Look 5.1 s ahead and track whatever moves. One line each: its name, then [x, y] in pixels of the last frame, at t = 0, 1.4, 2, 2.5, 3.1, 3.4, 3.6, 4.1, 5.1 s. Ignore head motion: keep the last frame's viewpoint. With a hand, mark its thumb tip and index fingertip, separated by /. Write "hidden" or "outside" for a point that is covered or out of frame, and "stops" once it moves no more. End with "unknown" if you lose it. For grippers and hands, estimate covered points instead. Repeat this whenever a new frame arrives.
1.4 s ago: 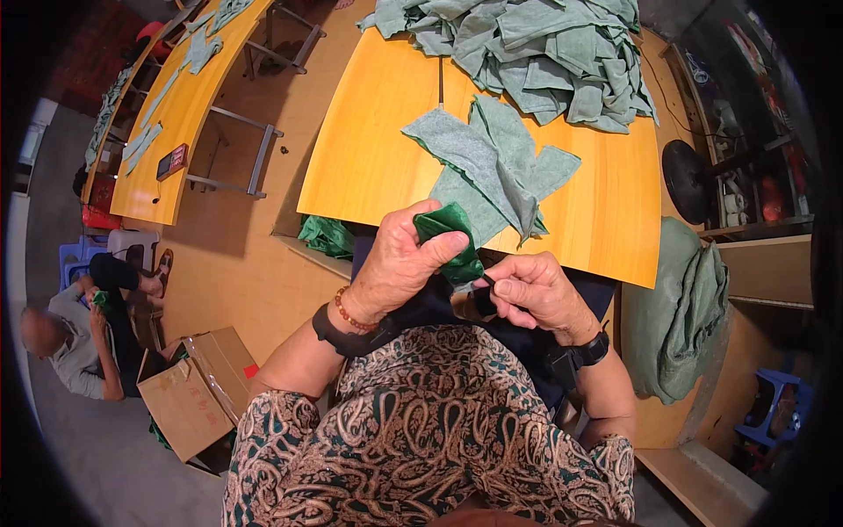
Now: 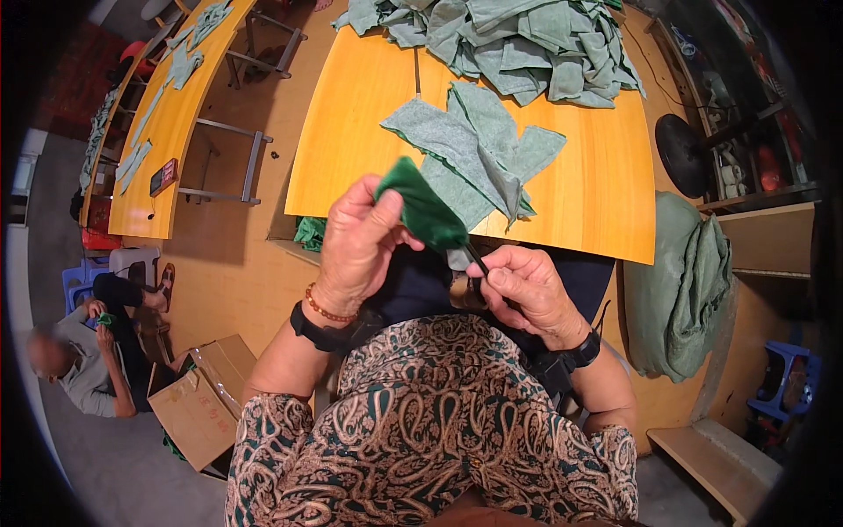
green velvet fabric piece with grey backing: [424, 211] [470, 252] [452, 245] [465, 254] [491, 267] [494, 265] [488, 237] [471, 218] [458, 224]
thin black stick: [477, 261] [435, 219] [526, 311] [474, 211] [511, 177] [531, 181] [547, 183] [498, 237] [475, 242]
left hand: [394, 194]/[407, 188] [466, 259]/[464, 247] [432, 213]/[433, 202] [443, 216]/[450, 203] [469, 242]/[473, 220] [464, 235]/[468, 225] [449, 219]/[448, 213] [438, 206]/[436, 198] [428, 209]/[434, 203]
right hand: [495, 273]/[476, 274] [504, 231]/[503, 217] [518, 311]/[503, 283] [467, 272]/[474, 241] [494, 251]/[486, 246] [511, 238]/[491, 234] [527, 242]/[507, 222] [530, 273]/[516, 242] [506, 273]/[489, 247]

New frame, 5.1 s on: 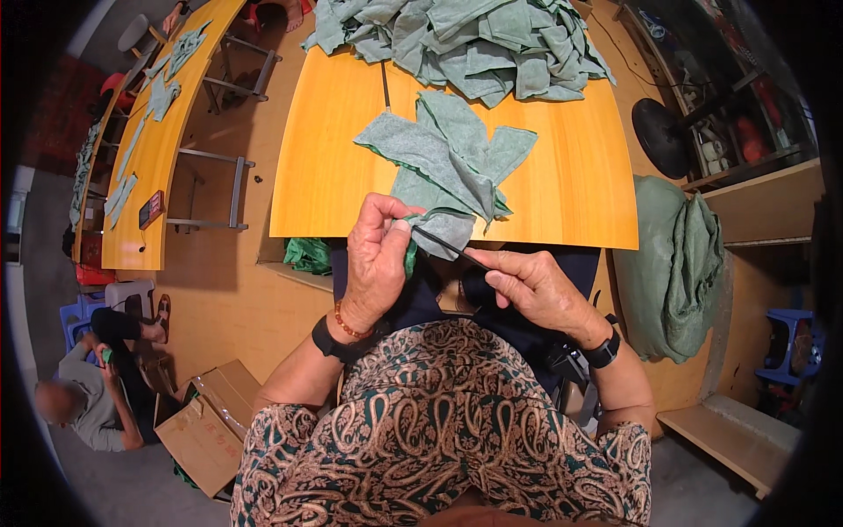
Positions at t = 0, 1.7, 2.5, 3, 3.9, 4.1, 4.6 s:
green velvet fabric piece with grey backing: [435, 233] [398, 233] [429, 233] [414, 211] [418, 208] [414, 198] [386, 196]
thin black stick: [454, 249] [434, 239] [453, 266] [446, 248] [443, 247] [443, 236] [473, 255]
left hand: [403, 222]/[409, 216] [380, 197]/[377, 190] [407, 224]/[401, 220] [402, 214]/[389, 202] [421, 223]/[407, 213] [427, 225]/[419, 216] [382, 197]/[392, 198]
right hand: [489, 277]/[469, 253] [478, 277]/[455, 256] [468, 275]/[451, 260] [462, 258]/[447, 248] [465, 269]/[448, 259] [457, 249]/[441, 242] [493, 278]/[475, 273]

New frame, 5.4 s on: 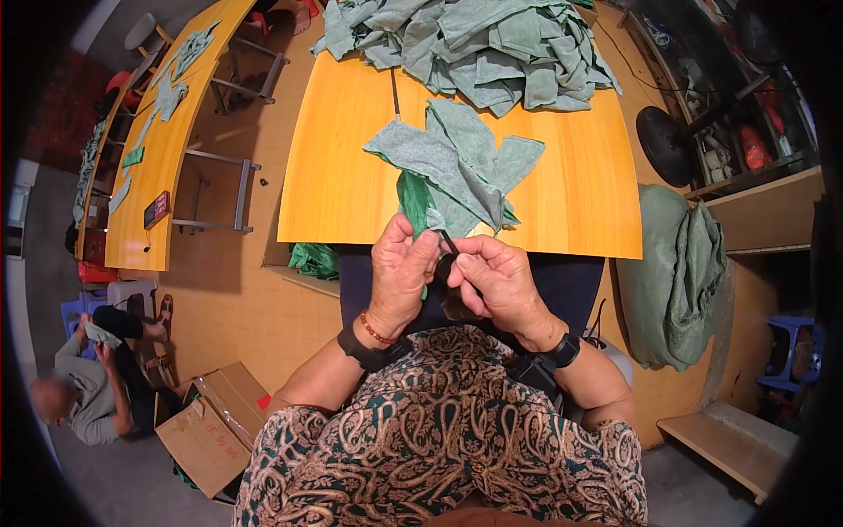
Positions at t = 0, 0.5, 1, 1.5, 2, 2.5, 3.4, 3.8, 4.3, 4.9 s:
green velvet fabric piece with grey backing: [418, 206] [394, 221] [401, 211] [421, 213] [430, 230] [426, 237] [430, 249] [431, 251] [422, 236] [427, 249]
thin black stick: [449, 244] [448, 257] [448, 258] [458, 248] [469, 254] [467, 263] [471, 275] [471, 280] [467, 274] [465, 286]
left hand: [432, 235]/[428, 233] [387, 208]/[401, 196] [411, 213]/[419, 202] [418, 223]/[434, 218] [417, 229]/[434, 208] [435, 238]/[440, 231] [412, 222]/[424, 217] [427, 237]/[432, 228] [407, 219]/[407, 214] [438, 256]/[441, 242]
right hand: [464, 259]/[449, 249] [484, 291]/[467, 283] [474, 277]/[458, 275] [475, 266]/[460, 259] [482, 265]/[464, 261] [479, 268]/[463, 267] [482, 277]/[468, 278] [482, 278]/[470, 280] [482, 277]/[466, 279] [475, 283]/[462, 290]

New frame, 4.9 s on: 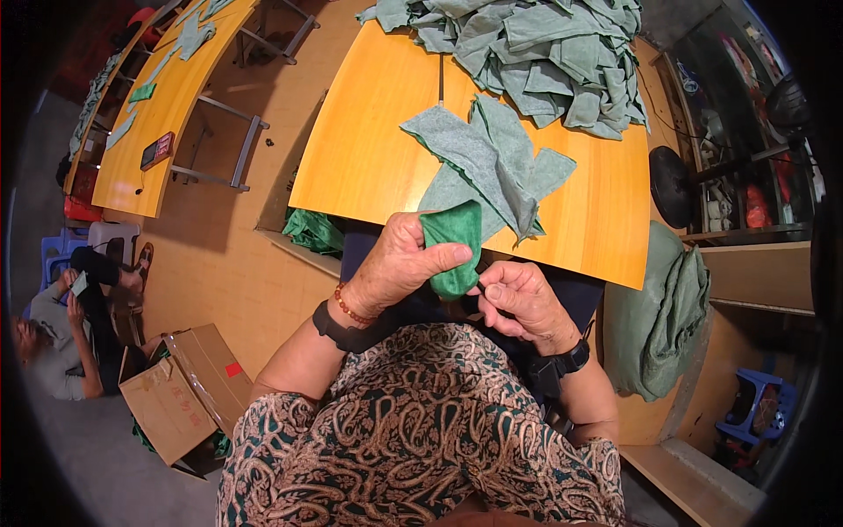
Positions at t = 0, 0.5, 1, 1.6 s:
green velvet fabric piece with grey backing: [454, 244] [453, 227] [251, 219] hidden
thin black stick: [481, 287] [477, 273] [529, 168] [554, 147]
grey-green inside-out fabric piece: [472, 157] [472, 157] [473, 160] [491, 177]
left hand: [466, 253]/[469, 239] [446, 222]/[461, 228] [219, 197]/[226, 191] [369, 230]/[376, 218]
right hand: [492, 286]/[476, 290] [487, 280]/[470, 280] [527, 211]/[533, 205] [544, 201]/[542, 196]

